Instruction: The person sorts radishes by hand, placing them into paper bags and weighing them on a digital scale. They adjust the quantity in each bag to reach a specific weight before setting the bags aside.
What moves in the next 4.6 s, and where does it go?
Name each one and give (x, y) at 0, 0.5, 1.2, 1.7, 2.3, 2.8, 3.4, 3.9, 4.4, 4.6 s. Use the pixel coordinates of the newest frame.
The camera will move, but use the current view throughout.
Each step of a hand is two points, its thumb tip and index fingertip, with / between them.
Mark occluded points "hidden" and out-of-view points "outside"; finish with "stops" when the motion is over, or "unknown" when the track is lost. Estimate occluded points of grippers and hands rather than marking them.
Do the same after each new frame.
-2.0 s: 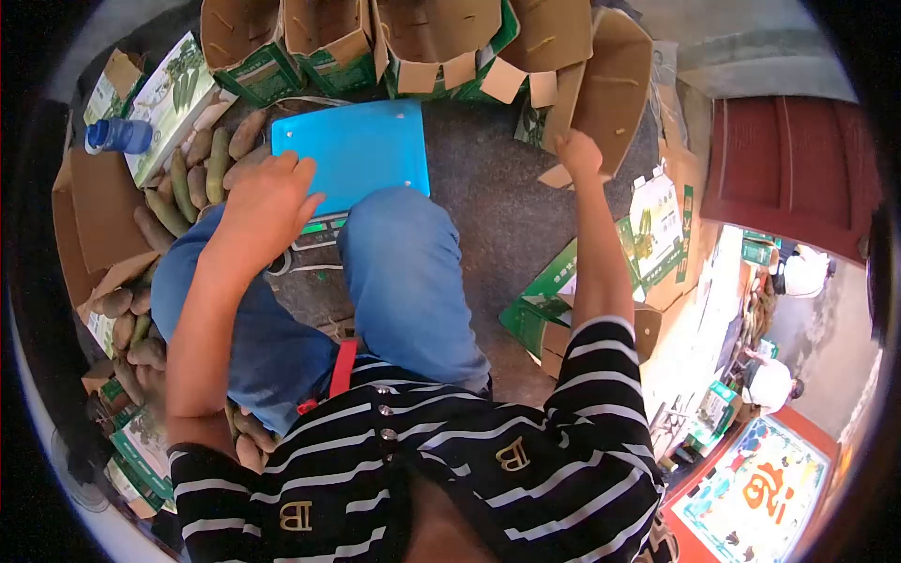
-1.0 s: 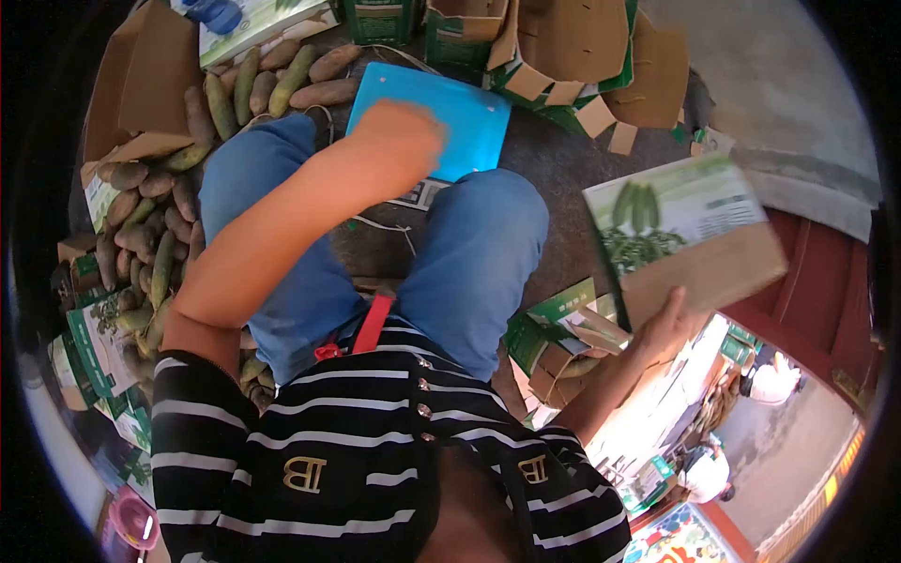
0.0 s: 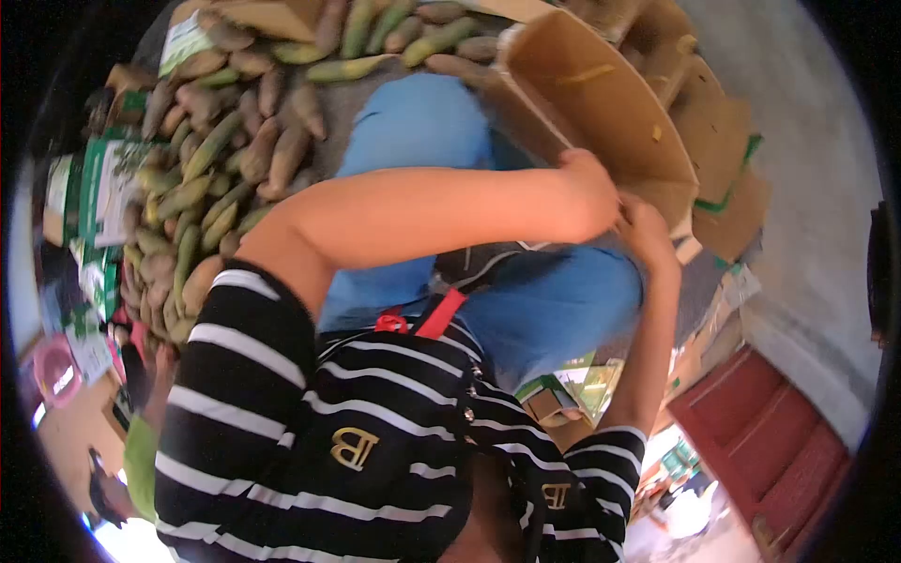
brown muddy radish: (289, 155) (289, 155) (289, 153) (290, 152) (317, 135) (522, 23) (578, 140) stops
left hand: (565, 227)/(574, 215) (586, 208)/(589, 190) (453, 14)/outside (292, 180)/(269, 178) (310, 138)/(316, 155) (526, 49)/(499, 0) (510, 55)/(507, 38) (298, 159)/(287, 161) (242, 245)/(239, 233) (217, 265)/(213, 255)
right hand: (612, 213)/(613, 198) (615, 203)/(616, 194) (601, 200)/(609, 187) stops

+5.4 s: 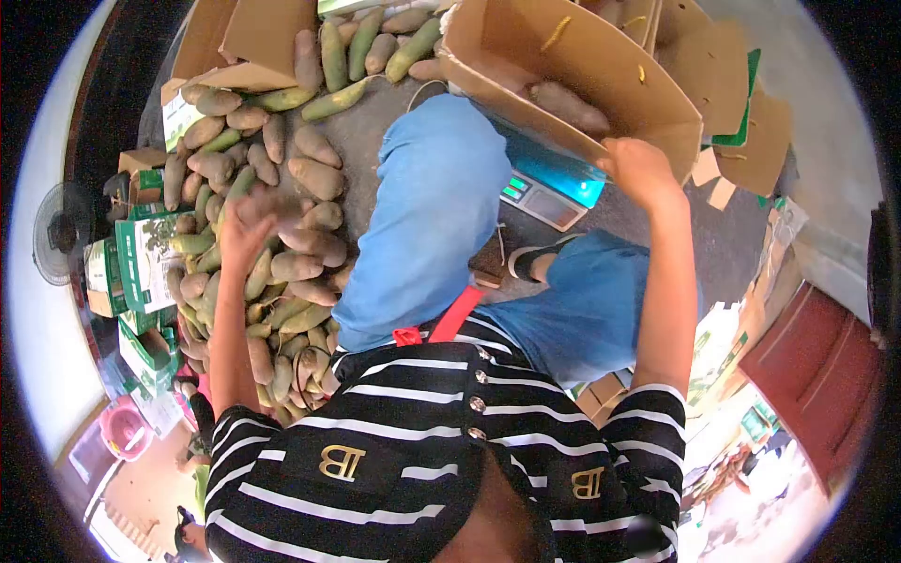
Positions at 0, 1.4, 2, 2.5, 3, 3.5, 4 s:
pinkish-brown radish: (275, 208) (532, 68) stops
long brown radish: (296, 266) (296, 266) (289, 264) (307, 252) (458, 18) (279, 137) (279, 137)
left hand: (271, 219)/(245, 198) (299, 209)/(284, 204) (312, 281)/(310, 257) (311, 242)/(293, 234) (435, 11)/outside (526, 177)/(519, 124) (348, 111)/(343, 101)
right hand: (603, 165)/(611, 158) (595, 160)/(600, 151) (594, 160)/(598, 149) (596, 165)/(607, 157) (596, 165)/(605, 158) (599, 166)/(605, 155) (569, 147)/(561, 131)

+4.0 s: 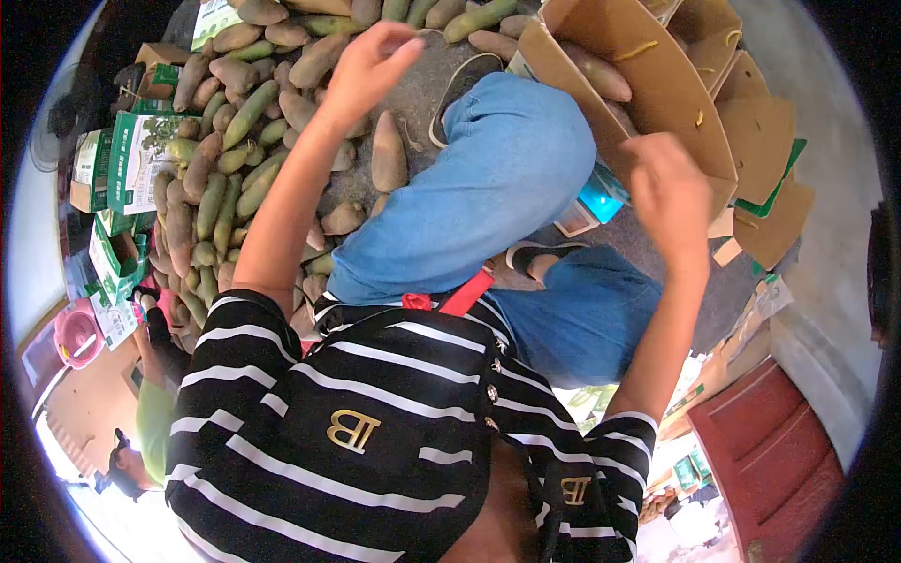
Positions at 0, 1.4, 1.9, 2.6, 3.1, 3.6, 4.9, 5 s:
green printed cardboard bag with yellow handles: hidden (639, 386) (637, 387) (751, 306) (762, 336) stops
plump tapered brown radish: (389, 152) outside (643, 143) (621, 130) stops
left hand: (422, 51)/(416, 40) (498, 26)/outside (669, 169)/(713, 148) (616, 225)/(648, 201) (596, 218)/(607, 201) (606, 232)/(617, 219) (274, 190)/(270, 182) (284, 193)/(282, 187)
right hand: (635, 166)/(631, 149) (672, 352)/(687, 360) (605, 356)/(606, 356) (726, 299)/(730, 302) (754, 277)/(760, 268) (630, 158)/(628, 136) (606, 146)/(608, 132) (606, 144)/(608, 130)

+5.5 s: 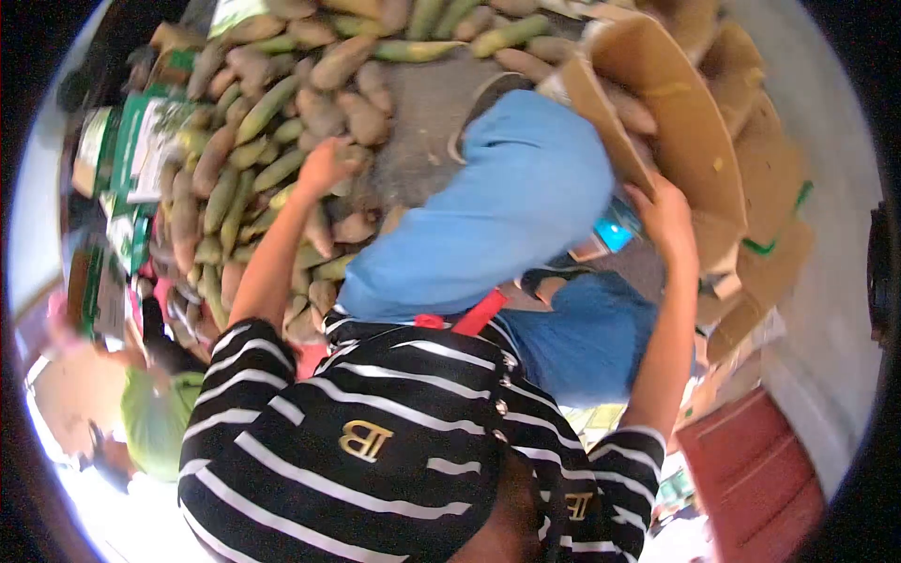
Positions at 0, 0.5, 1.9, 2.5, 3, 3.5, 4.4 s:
muddy green radish: (349, 160) (558, 26) (621, 138) stops
left hand: (356, 163)/(346, 145) (647, 109)/(676, 28) (626, 229)/(653, 202) stops

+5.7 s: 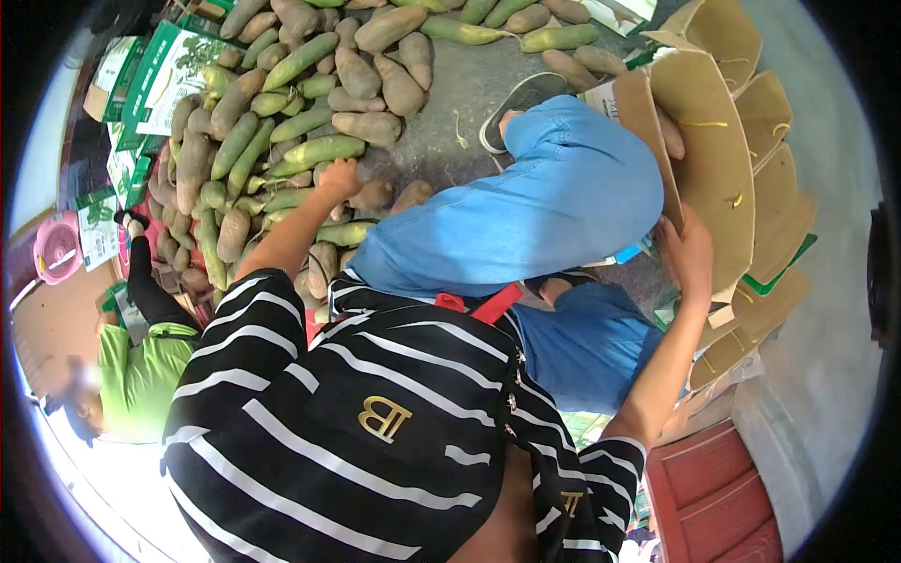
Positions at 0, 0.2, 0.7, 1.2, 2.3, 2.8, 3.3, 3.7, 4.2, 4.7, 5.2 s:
green printed cardboard bag with yellow handles: (687, 162) (688, 163) (687, 157) (689, 153) (710, 187) (688, 166) (690, 163) (698, 165) (700, 184) (707, 185) (704, 210)
long green radish: (325, 149) (325, 149) (329, 148) (331, 149) (706, 175) (685, 179) stops
greenish-brown radish: hidden hidden (331, 172) (331, 172) (331, 172) (331, 172) (319, 163) (298, 158) (454, 73) (717, 162) (659, 123)
left hand: (361, 185)/(352, 164) (337, 180)/(329, 163) (323, 165)/(314, 137) (327, 168)/(318, 137) (733, 189)/(770, 139) (398, 174)/(391, 155) (307, 158)/(306, 142) (308, 175)/(285, 158) (447, 90)/(427, 60) (725, 164)/(751, 127) (663, 187)/(678, 152)
right hand: (666, 217)/(672, 200) (665, 217)/(669, 204) (661, 211)/(666, 207) (663, 214)/(669, 201) (661, 221)/(674, 219) (666, 218)/(679, 211) (673, 212)/(680, 212) (673, 216)/(683, 211) (675, 227)/(686, 226) (682, 233)/(686, 230) (712, 234)/(720, 233)

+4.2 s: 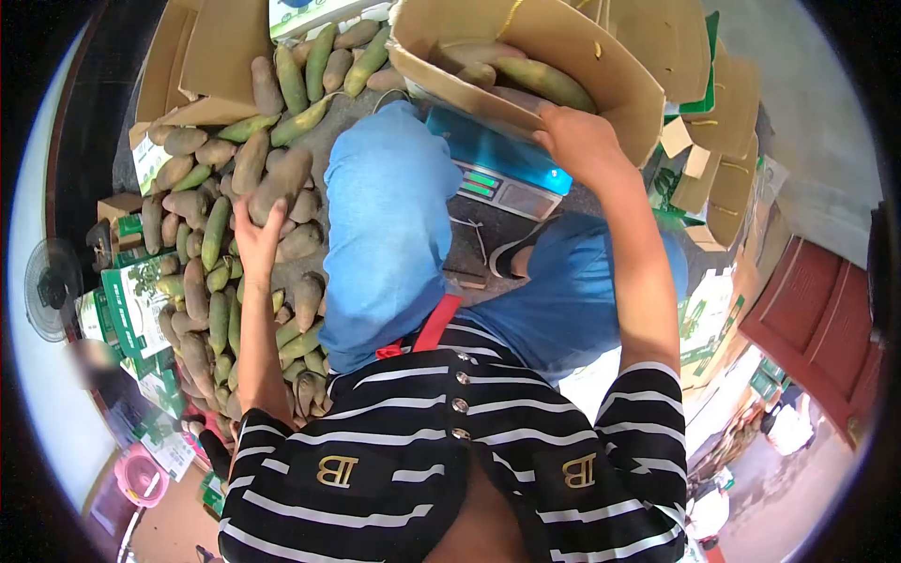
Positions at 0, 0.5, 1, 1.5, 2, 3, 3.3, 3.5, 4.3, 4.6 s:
green printed cardboard bag with yellow handles: (528, 77) (536, 71) (539, 97) (539, 107) (540, 103) (536, 67) (524, 57) (518, 52) (497, 84) (493, 76)
greenish-brown radish: (282, 183) (507, 46) (454, 65) (454, 65) (454, 65) (454, 65) (454, 65) (444, 73) (404, 3) (199, 112)
left hand: (281, 204)/(259, 191) (459, 56)/outside (449, 131)/(438, 88) (445, 125)/(435, 83) (451, 121)/(446, 80) (479, 119)/(480, 103) (480, 135)/(479, 107) (486, 136)/(478, 106) (496, 155)/(500, 115) (505, 151)/(509, 116)
right hand: (540, 135)/(553, 124) (554, 133)/(560, 126) (568, 111)/(580, 101) (556, 116)/(571, 112) (558, 129)/(572, 122) (510, 69)/(512, 55) (487, 86)/(478, 62) (472, 82)/(436, 55) (449, 2)/outside (229, 76)/(247, 45)

